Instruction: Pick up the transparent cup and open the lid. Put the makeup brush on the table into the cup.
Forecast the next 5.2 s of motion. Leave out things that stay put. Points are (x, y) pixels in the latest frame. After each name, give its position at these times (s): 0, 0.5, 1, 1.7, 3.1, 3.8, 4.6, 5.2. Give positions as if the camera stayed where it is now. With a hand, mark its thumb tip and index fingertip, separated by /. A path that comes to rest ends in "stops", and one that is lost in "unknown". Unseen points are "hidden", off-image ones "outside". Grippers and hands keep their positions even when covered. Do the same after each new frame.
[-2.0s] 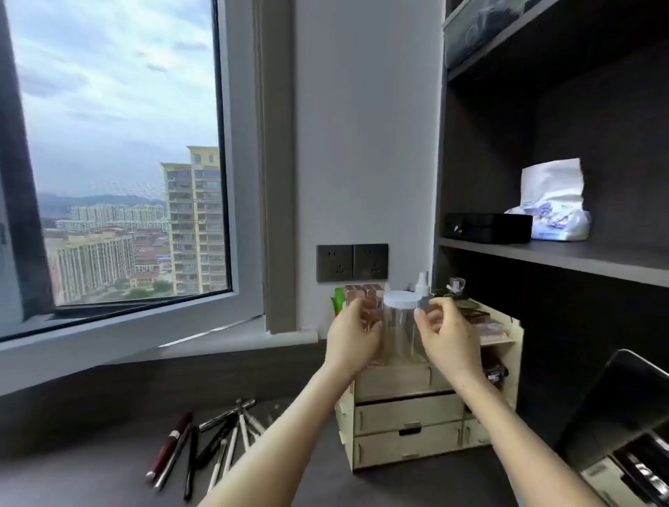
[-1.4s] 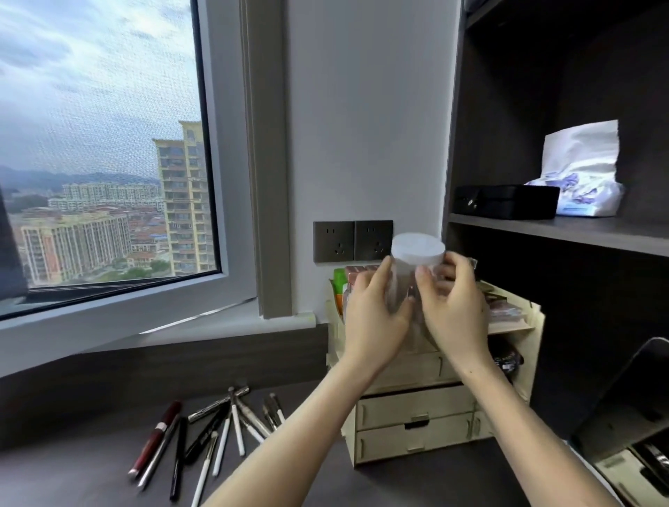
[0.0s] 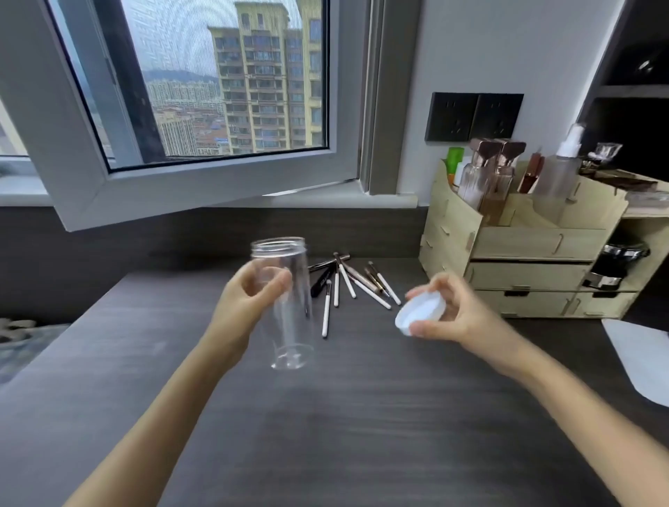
transparent plastic cup: (285, 303) (241, 297) (230, 297) (267, 300) (238, 290) (262, 302) (244, 294) (252, 295)
white round lid: (420, 313) (395, 346) (372, 335) stops
slim black makeup pencil: (306, 298) (306, 298) (306, 298) (308, 265) (245, 301) (265, 311) (257, 304) (260, 311)
black mascara tube: (322, 280) (322, 280) (322, 280) hidden (319, 245) (266, 313) (254, 312) (256, 319)
pale pink makeup pen: (361, 278) (361, 278) (361, 278) (361, 278) (361, 278) (361, 278) (345, 251) (325, 218)
left hand: (296, 279)/(290, 271) (258, 282)/(228, 267) (256, 289)/(216, 265) (289, 316)/(256, 267) (264, 298)/(225, 266) (284, 308)/(255, 272) (269, 304)/(233, 270) (274, 307)/(238, 270)
right hand: (404, 334)/(426, 295) (388, 346)/(395, 328) (307, 296)/(312, 290) (281, 281)/(289, 305) (312, 249)/(315, 246) (254, 297)/(269, 307) (349, 266)/(358, 269) (323, 217)/(324, 215)

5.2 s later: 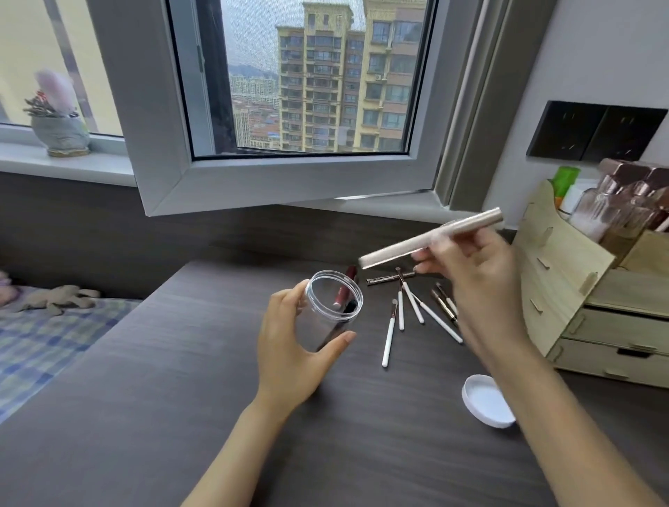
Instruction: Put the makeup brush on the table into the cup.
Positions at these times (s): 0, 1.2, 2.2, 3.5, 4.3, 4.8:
transparent plastic cup: (326, 312) (296, 300) (349, 333) (314, 306) (341, 325) (313, 305)
slim black makeup pencil: (333, 331) (306, 302) (347, 340) (324, 306) (337, 330) (318, 304)
pale pink makeup pen: (431, 238) (297, 323) hidden hidden hidden hidden
dark red cosmetic tube: (345, 289) hidden (370, 343) (315, 326) (336, 347) (315, 321)
metallic bronze cosmetic tube: (389, 278) (389, 278) (389, 278) (398, 238) (372, 311) (302, 325)
left hand: (351, 330)/(314, 281) (320, 313)/(277, 275) (371, 351)/(342, 294) (337, 328)/(298, 280) (358, 346)/(329, 285) (333, 324)/(295, 274)
right hand: (425, 237)/(429, 235) (342, 279)/(351, 271) (394, 315)/(371, 329) (400, 233)/(400, 234) (364, 296)/(370, 308) (400, 256)/(388, 278)

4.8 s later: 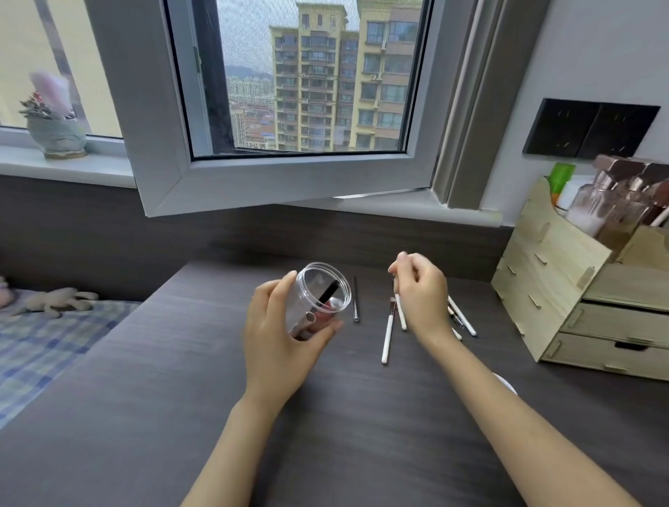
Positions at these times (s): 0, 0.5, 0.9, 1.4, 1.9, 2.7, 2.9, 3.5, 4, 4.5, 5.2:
transparent plastic cup: (315, 303) (312, 301) (319, 304) (347, 332) (326, 310) (336, 313) (340, 323) (319, 304) (318, 303) (328, 309) (321, 306)
slim black makeup pencil: (320, 302) (319, 298) (326, 303) (332, 304) (338, 306) (345, 307) (341, 305) (332, 298) (330, 297) (339, 303) (333, 299)
dark red cosmetic tube: (317, 319) (317, 314) (325, 320) (350, 349) (332, 324) (340, 326) (344, 338) (327, 317) (326, 316) (335, 322) (326, 319)
metallic bronze cosmetic tube: (304, 323) (305, 320) (310, 323) (334, 349) (314, 332) (326, 333) (335, 340) (311, 323) (310, 324) (318, 329) (312, 325)
slim silver makeup pencil: (355, 300) (355, 300) (410, 251) (367, 341) hidden hidden hidden hidden hidden hidden hidden
gold makeup pen: (455, 317) (455, 317) (455, 317) (455, 317) (455, 317) (398, 260) (361, 293) hidden hidden hidden hidden
white makeup brush: (409, 297) (409, 297) (409, 297) (409, 297) (409, 297) (409, 297) (409, 297) (409, 297) (409, 297) (437, 242) hidden
left hand: (335, 322)/(296, 273) (335, 319)/(293, 272) (344, 325)/(303, 275) (372, 352)/(344, 295) (349, 334)/(315, 279) (357, 336)/(322, 281) (362, 346)/(331, 285) (343, 326)/(304, 277) (343, 324)/(304, 277) (351, 331)/(313, 277) (342, 330)/(307, 281)
right hand: (400, 254)/(389, 276) (350, 292)/(362, 300) (413, 244)/(408, 248) (363, 333)/(359, 333) (451, 292)/(453, 295) (402, 256)/(414, 248) (359, 302)/(370, 283) (440, 297)/(429, 304) (416, 293)/(415, 293) (414, 245)/(421, 240) (414, 277)/(402, 294)

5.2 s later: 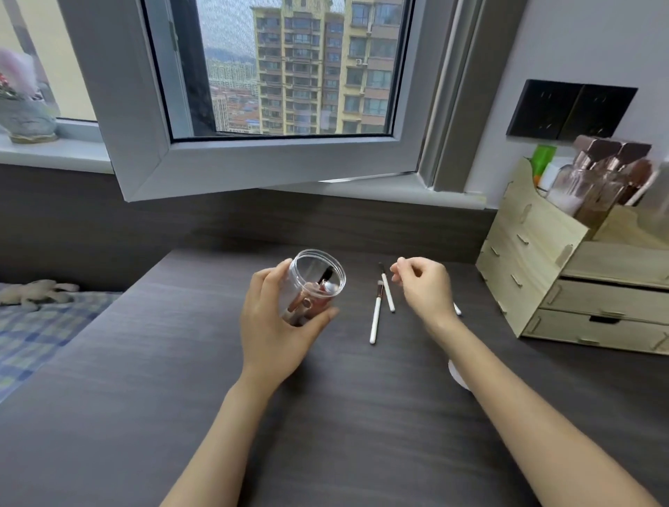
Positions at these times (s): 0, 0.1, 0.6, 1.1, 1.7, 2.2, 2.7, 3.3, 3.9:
transparent plastic cup: (309, 289) (306, 287) (305, 285) (308, 286) (340, 308) (313, 289) (320, 292) (336, 310) (319, 292)
slim black makeup pencil: (321, 281) (319, 280) (317, 277) (322, 279) (353, 301) (325, 280) (331, 283) stops
dark red cosmetic tube: (315, 301) (312, 299) (312, 297) (316, 298) (341, 324) (321, 301) (326, 305) (339, 324) (325, 304)
white makeup brush: (376, 314) (376, 314) (376, 314) (376, 314) (376, 314) (376, 314) (420, 225) (340, 316) hidden
white makeup brush: (388, 289) (388, 289) (388, 289) (401, 219) (339, 315) hidden hidden hidden hidden
white makeup brush: (434, 293) (434, 293) (434, 293) (434, 293) (434, 293) (434, 293) (434, 293) (434, 293) (412, 285)
left hand: (331, 311)/(295, 264) (330, 309)/(292, 263) (331, 304)/(292, 260) (333, 308)/(294, 260) (354, 332)/(327, 273) (335, 312)/(298, 262) (343, 314)/(305, 261) (355, 333)/(329, 277) (340, 316)/(303, 263)
right hand: (401, 259)/(390, 276) (397, 269)/(396, 281) (384, 273)/(393, 275) (413, 198)/(423, 184) (380, 279)/(354, 295) (371, 284)/(388, 284) (466, 188)/(478, 190) (355, 302)/(353, 310) (415, 279)/(416, 277)

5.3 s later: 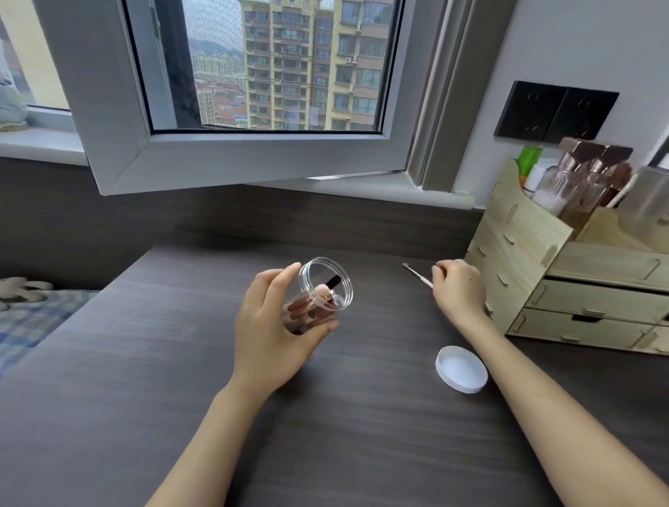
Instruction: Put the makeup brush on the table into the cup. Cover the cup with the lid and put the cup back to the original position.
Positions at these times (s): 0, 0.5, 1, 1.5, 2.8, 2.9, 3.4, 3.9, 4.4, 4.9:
transparent plastic cup: (315, 297) (306, 292) (312, 296) (311, 295) (436, 358) (444, 362) (431, 357) (432, 361) (480, 314) outside
white round lid: (461, 369) (461, 369) (461, 369) (461, 369) (479, 283) (486, 284) (483, 300) (477, 314) (504, 244) outside
slim black makeup pencil: (329, 285) (320, 281) (328, 285) hidden (455, 396) (465, 400) (478, 379) (490, 358) (503, 338) hidden
pale pink makeup pen: hidden hidden hidden hidden (450, 389) (460, 391) (436, 393) (429, 401) (494, 340) (658, 185)
dark red cosmetic tube: (319, 310) (311, 306) (315, 311) (316, 308) (432, 382) (441, 384) (421, 387) (418, 397) (475, 334) outside
white makeup brush: (422, 278) (414, 276) (389, 250) (321, 296) hidden hidden hidden hidden hidden hidden
left hand: (334, 320)/(299, 263) (328, 316)/(290, 261) (333, 319)/(297, 264) (332, 320)/(295, 263) (478, 345)/(451, 299) (483, 346)/(460, 307) (484, 356)/(451, 297) (484, 373)/(457, 309) (521, 304)/(495, 264) (623, 175)/outside
right hand: (439, 267)/(435, 275) (432, 279)/(428, 275) (385, 234)/(387, 231) (364, 273)/(353, 266) (513, 295)/(492, 277) (521, 297)/(494, 274) (487, 323)/(444, 253) (457, 326)/(425, 270) (495, 352)/(492, 271) (646, 200)/outside

